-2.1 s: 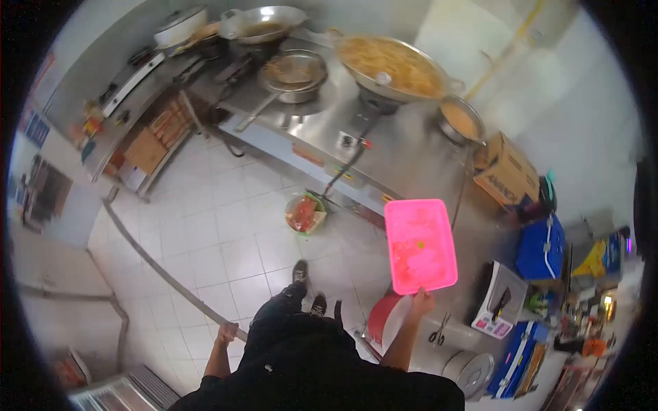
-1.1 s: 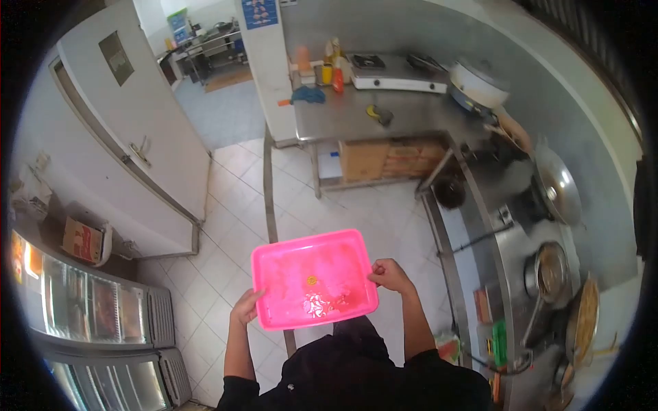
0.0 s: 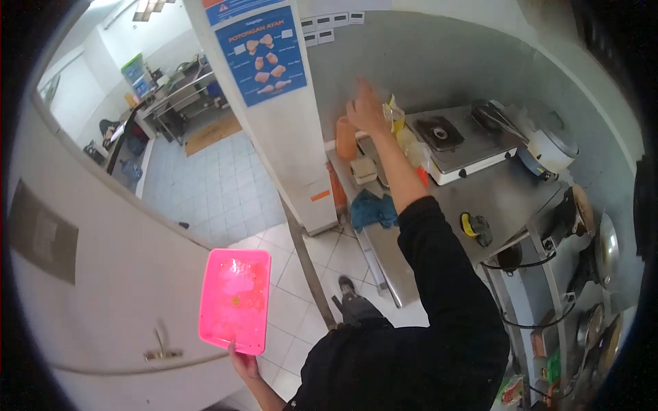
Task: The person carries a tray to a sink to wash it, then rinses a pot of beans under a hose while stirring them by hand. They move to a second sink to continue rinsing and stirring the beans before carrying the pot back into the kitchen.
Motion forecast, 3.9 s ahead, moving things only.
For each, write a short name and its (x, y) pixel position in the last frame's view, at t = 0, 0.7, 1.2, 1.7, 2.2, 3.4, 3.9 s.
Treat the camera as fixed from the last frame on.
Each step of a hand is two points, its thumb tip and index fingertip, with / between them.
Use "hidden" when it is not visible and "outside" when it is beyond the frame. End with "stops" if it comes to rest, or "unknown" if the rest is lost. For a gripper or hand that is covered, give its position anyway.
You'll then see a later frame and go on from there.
large pink plastic tray: (235, 300) (227, 215) (226, 195) (186, 182) (165, 150) (164, 80) (175, 77)
left hand: (233, 340)/(234, 330) (218, 264)/(220, 259) (212, 239)/(216, 236) (194, 232)/(198, 231) (168, 178)/(170, 179) (163, 93)/(165, 94) (175, 85)/(176, 86)
right hand: (352, 97)/(363, 73) (328, 43)/(336, 25) (310, 61)/(320, 42) (207, 183)/(210, 182) unknown

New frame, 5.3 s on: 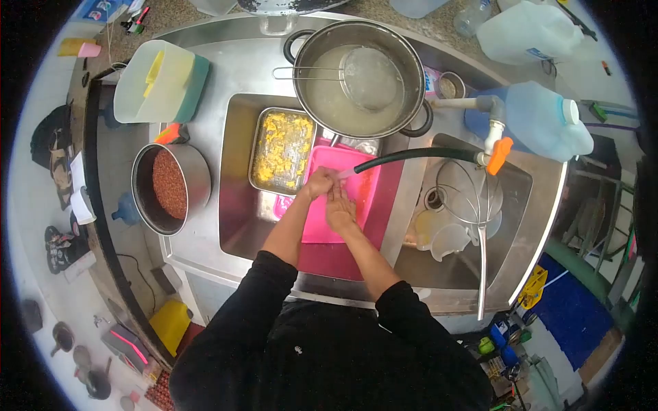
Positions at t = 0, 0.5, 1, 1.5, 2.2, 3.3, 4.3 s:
left hand: (335, 174)/(341, 172) (329, 174)/(331, 168) (338, 169)/(335, 171) (331, 170)/(337, 170) (335, 172)/(341, 172) (339, 170)/(345, 169) (329, 156)/(343, 162)
right hand: (332, 203)/(333, 182) (337, 204)/(338, 194) (342, 204)/(343, 198) (326, 193)/(325, 188) (331, 196)/(335, 184) (335, 175)/(339, 167) (338, 166)/(332, 161)

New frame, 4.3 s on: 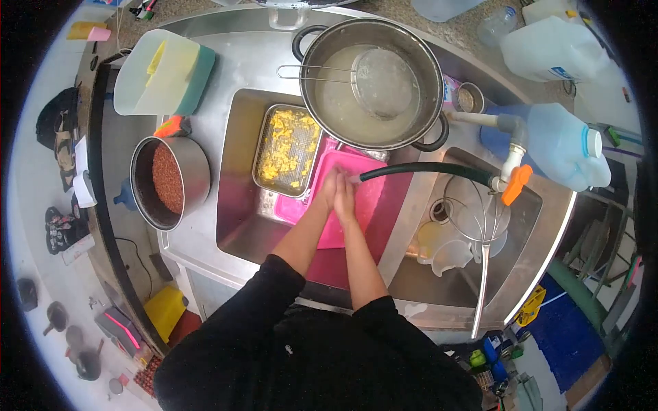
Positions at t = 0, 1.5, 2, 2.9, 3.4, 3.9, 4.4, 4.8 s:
large pink plastic tray: (343, 199) (289, 161) (261, 161) stops
metal pot of red beans: (170, 182) (170, 182) (170, 182) (282, 239) (348, 208) (347, 180) (337, 185) (332, 190)
left hand: (336, 160)/(349, 167) (321, 204)/(321, 210) (213, 215)/(229, 206) (235, 241)/(239, 228) (310, 194)/(305, 179) (316, 193)/(302, 189) (308, 197)/(307, 179) (302, 198)/(295, 175)
right hand: (344, 171)/(339, 165) (347, 160)/(342, 152) (369, 179)/(361, 172) (315, 266)/(318, 248) (347, 235)/(347, 225) (348, 209)/(358, 200) (329, 174)/(343, 161) (319, 199)/(321, 188)

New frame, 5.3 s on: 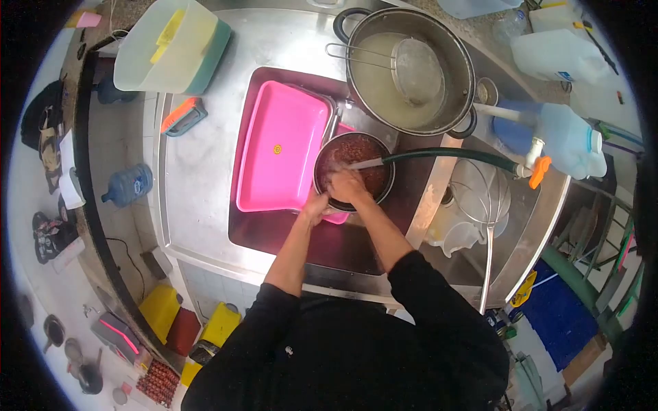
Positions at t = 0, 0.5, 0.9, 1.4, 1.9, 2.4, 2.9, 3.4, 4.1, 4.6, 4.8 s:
left hand: (331, 189)/(331, 179) (335, 200)/(336, 188) (327, 197)/(322, 181) (325, 197)/(316, 172) (322, 190)/(315, 166) (322, 186)/(316, 161) stops
right hand: (330, 184)/(332, 173) (331, 170)/(335, 165) (337, 173)/(339, 162) (334, 174)/(351, 162) (337, 193)/(337, 176) (347, 185)/(351, 165) (329, 189)/(328, 168) (344, 163)/(345, 158) (327, 175)/(332, 156) (341, 192)/(358, 159) (340, 191)/(349, 167)

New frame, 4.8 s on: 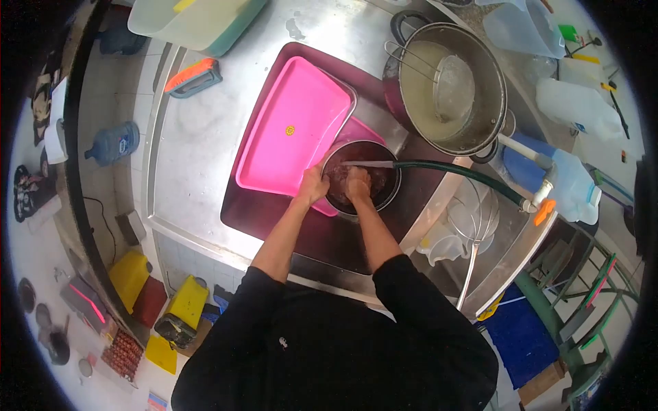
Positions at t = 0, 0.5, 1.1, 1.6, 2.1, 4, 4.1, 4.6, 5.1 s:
metal pot of red beans: (361, 179) (363, 178) (362, 179) (364, 181) (364, 181) (357, 181) (359, 182) (348, 206) (316, 239)
left hand: (324, 174)/(329, 148) (328, 172)/(333, 146) (327, 175)/(331, 150) (327, 176)/(333, 151) (329, 177)/(334, 152) (324, 177)/(331, 154) (324, 177)/(331, 155) (308, 200)/(314, 179) (264, 243)/(268, 224)
right hand: (339, 184)/(351, 162) (339, 166)/(338, 156) (351, 180)/(360, 161) (346, 188)/(371, 170) (343, 182)/(368, 155) (388, 157)/(387, 151) (384, 169)/(400, 171) (384, 209)/(394, 203) (370, 228)/(376, 213)

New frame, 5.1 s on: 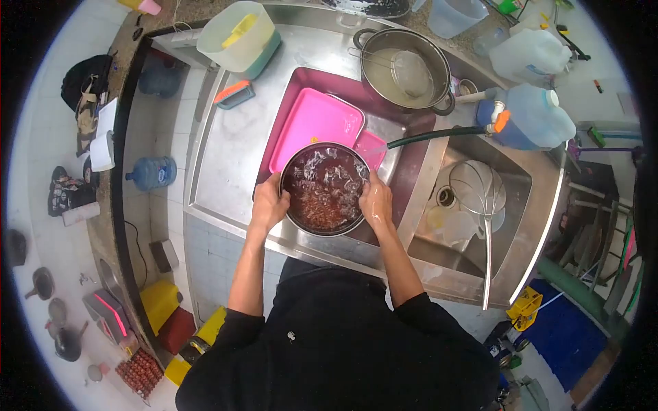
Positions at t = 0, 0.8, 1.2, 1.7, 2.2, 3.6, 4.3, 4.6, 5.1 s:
metal pot of red beans: (325, 189) (327, 199) (326, 200) (324, 200) (324, 201) (336, 194) (367, 160) (360, 159) (357, 151)
left hand: (284, 188)/(287, 174) (286, 197)/(291, 182) (286, 195)/(291, 179) (287, 196)/(291, 182) (287, 193)/(292, 178) (301, 183)/(304, 174) (336, 155)/(332, 142) (330, 158)/(325, 140) (332, 154)/(324, 138)
right hand: (369, 182)/(372, 171) (370, 194)/(372, 181) (369, 195)/(371, 181) (367, 195)/(369, 182) (365, 196)/(364, 185) (374, 190)/(373, 179) (394, 165)/(402, 160) (364, 148)/(376, 139) (342, 154)/(346, 148)

